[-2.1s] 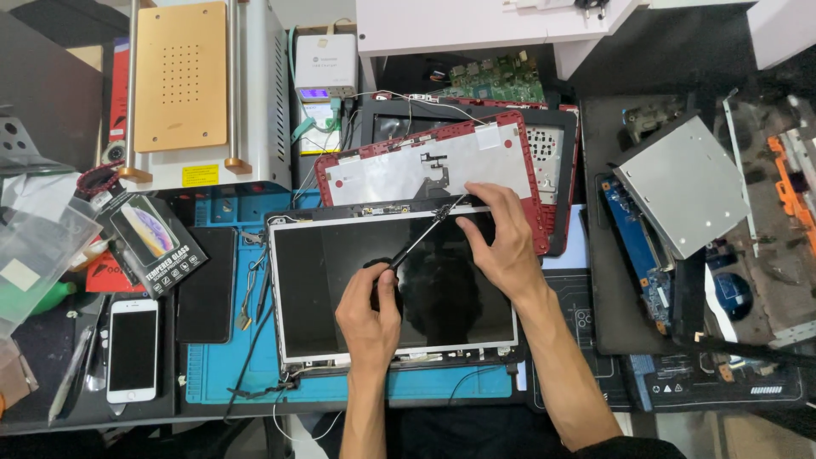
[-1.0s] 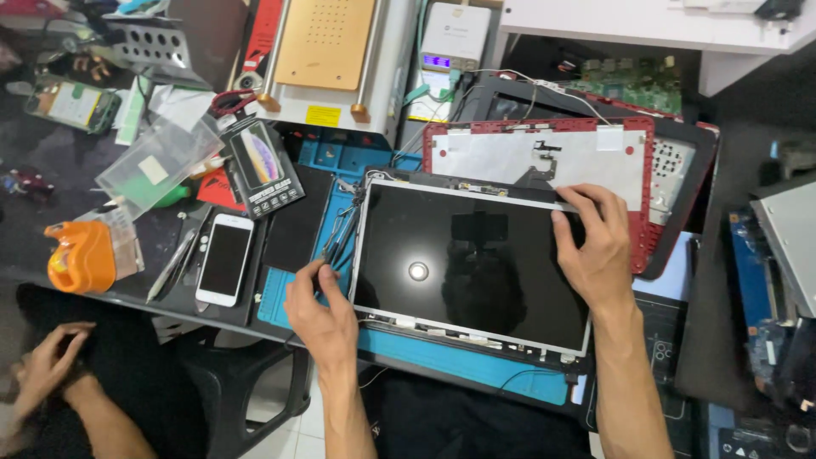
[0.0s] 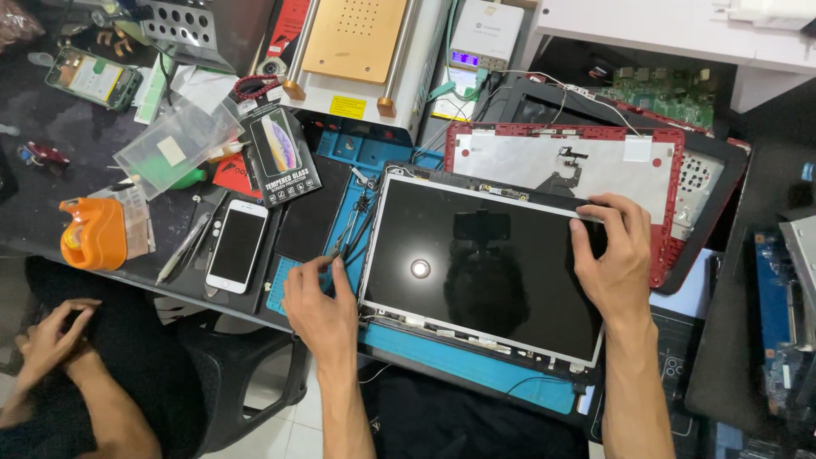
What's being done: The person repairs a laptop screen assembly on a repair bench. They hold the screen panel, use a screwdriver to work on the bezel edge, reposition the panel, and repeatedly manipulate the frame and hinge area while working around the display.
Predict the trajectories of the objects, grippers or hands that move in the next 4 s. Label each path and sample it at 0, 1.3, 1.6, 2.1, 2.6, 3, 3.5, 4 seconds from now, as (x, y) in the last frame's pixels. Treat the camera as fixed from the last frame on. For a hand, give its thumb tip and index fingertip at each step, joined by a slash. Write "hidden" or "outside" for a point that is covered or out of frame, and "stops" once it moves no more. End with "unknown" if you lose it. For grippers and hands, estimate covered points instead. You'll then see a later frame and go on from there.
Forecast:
black-handled screwdriver: (344, 238) (360, 248) stops
left hand: (340, 264)/(330, 263) (422, 280)/(392, 247) (432, 281)/(407, 252) (432, 279)/(413, 252) (431, 279)/(411, 253) (442, 276)/(442, 244) (456, 273)/(450, 240) (456, 273)/(452, 240)
right hand: (577, 224)/(584, 213) (580, 216)/(589, 198) (588, 213)/(598, 197) (589, 216)/(600, 199) (598, 222)/(611, 202) (676, 254)/(712, 227) (781, 306)/outside (793, 322)/outside

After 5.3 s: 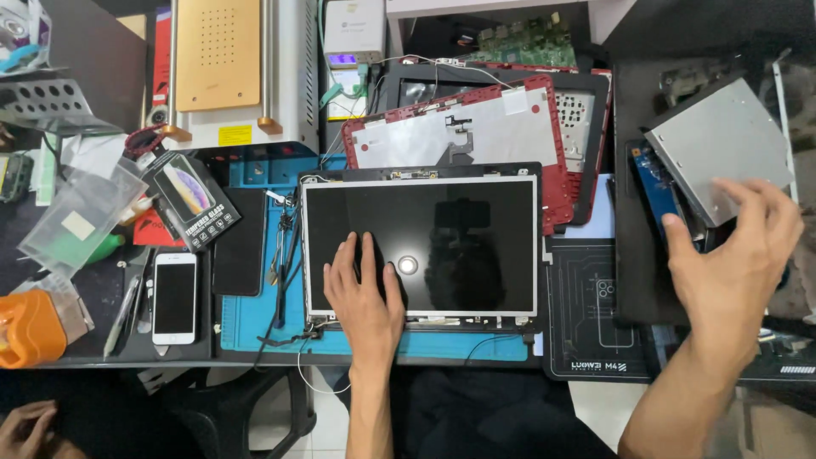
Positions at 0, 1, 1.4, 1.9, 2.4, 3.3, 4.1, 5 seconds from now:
silver optical drive: (719, 150) (714, 152) (719, 153) (717, 158) (775, 157) (770, 171) (710, 163) (710, 163)
right hand: (675, 230)/(717, 207) (674, 216)/(793, 136) (677, 219)/(807, 145) (675, 219)/(799, 163) (715, 217)/outside (715, 219)/outside (784, 226)/outside (813, 246)/(815, 232)

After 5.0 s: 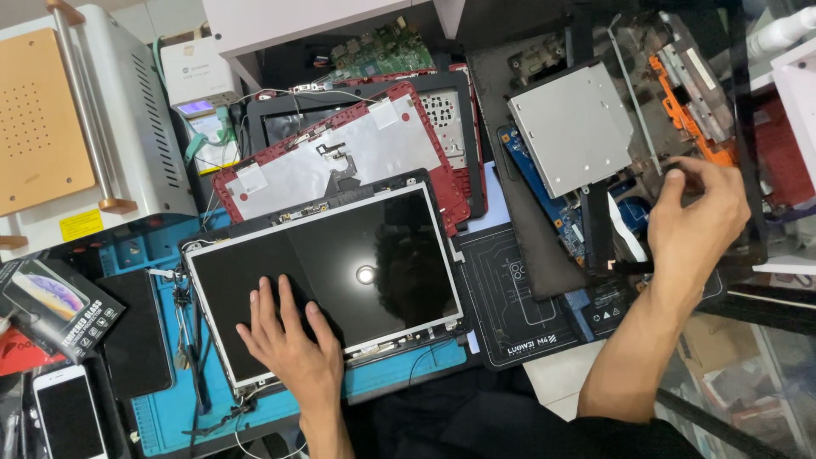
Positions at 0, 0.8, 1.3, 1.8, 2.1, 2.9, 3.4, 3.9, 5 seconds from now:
long metal hinge bracket: (634, 97) (528, 132) (404, 234) (409, 247) (412, 249) (433, 244) (439, 251) (434, 250) (432, 251)
left hand: (311, 306)/(284, 280) (309, 314)/(280, 287) (335, 298)/(323, 269) (418, 269)/(416, 240) (420, 269)/(418, 241) (441, 270)/(436, 238) (442, 270)/(437, 239) (436, 264)/(433, 235) (428, 260)/(431, 234)
right hand: (677, 182)/(675, 169) (567, 231)/(571, 221) (426, 320)/(421, 301) (422, 343)/(418, 326) (423, 341)/(419, 327) (438, 353)/(416, 335) (461, 365)/(428, 347) (475, 360)/(436, 340) (454, 310)/(455, 294)

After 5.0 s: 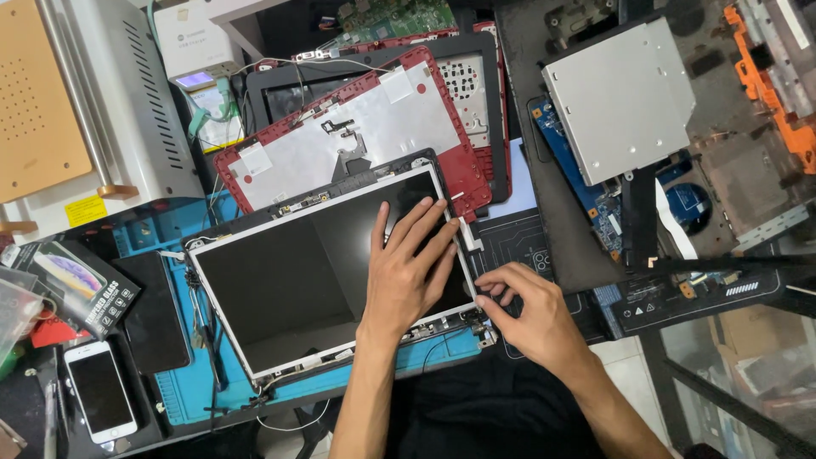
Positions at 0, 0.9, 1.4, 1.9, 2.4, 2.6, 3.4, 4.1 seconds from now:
left hand: (451, 247)/(455, 220) (450, 247)/(452, 220) (435, 196)/(418, 153) (430, 192)/(420, 155) (426, 201)/(424, 164) stops
right hand: (479, 299)/(480, 282) (466, 293)/(468, 249) (461, 307)/(468, 236) (462, 304)/(468, 238) (482, 323)/(477, 256) (492, 350)/(479, 277) (482, 314)/(476, 278) (481, 310)/(477, 273)

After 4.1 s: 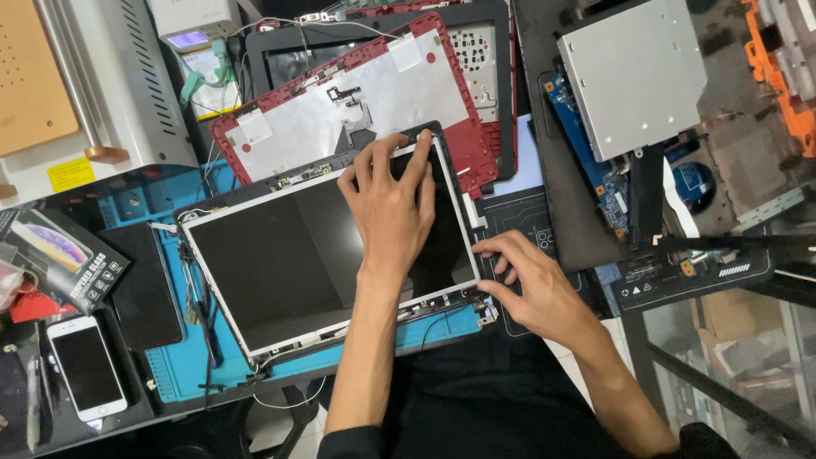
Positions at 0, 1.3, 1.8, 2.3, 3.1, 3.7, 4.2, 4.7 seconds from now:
long metal hinge bracket: (460, 209) (460, 214) (461, 212) (461, 213) (456, 213) (455, 212) (453, 213) (439, 219)
left hand: (427, 176)/(427, 135) (467, 328)/(466, 312) (482, 337)/(478, 324) (487, 346)/(485, 330) (481, 343)/(477, 326) (462, 339)/(470, 320) (460, 331)/(471, 305) (464, 332)/(474, 294)
right hand: (480, 288)/(477, 251) (494, 327)/(489, 301) (491, 330)/(485, 301) (491, 332)/(483, 299) (490, 332)/(494, 319) (473, 337)/(480, 328) (468, 332)/(481, 321) (488, 334)/(495, 331)

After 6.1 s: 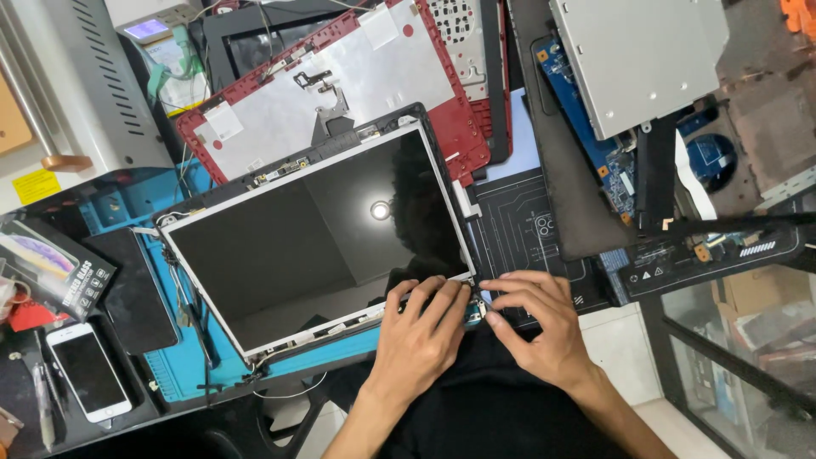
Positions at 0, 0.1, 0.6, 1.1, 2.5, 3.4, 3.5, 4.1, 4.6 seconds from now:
left hand: (458, 322)/(464, 285) (463, 325)/(466, 288) (464, 324)/(464, 292) (463, 322)/(463, 294) (453, 322)/(449, 309) (439, 353)/(435, 343) (423, 358)/(418, 344) (434, 323)/(433, 302) (450, 312)/(453, 288)
right hand: (489, 315)/(495, 304) (489, 314)/(494, 303) (490, 316)/(491, 306) (491, 322)/(491, 312) (472, 267)/(466, 238) (470, 276)/(459, 238) (470, 278)/(460, 238) (474, 272)/(464, 232) (474, 269)/(460, 235)

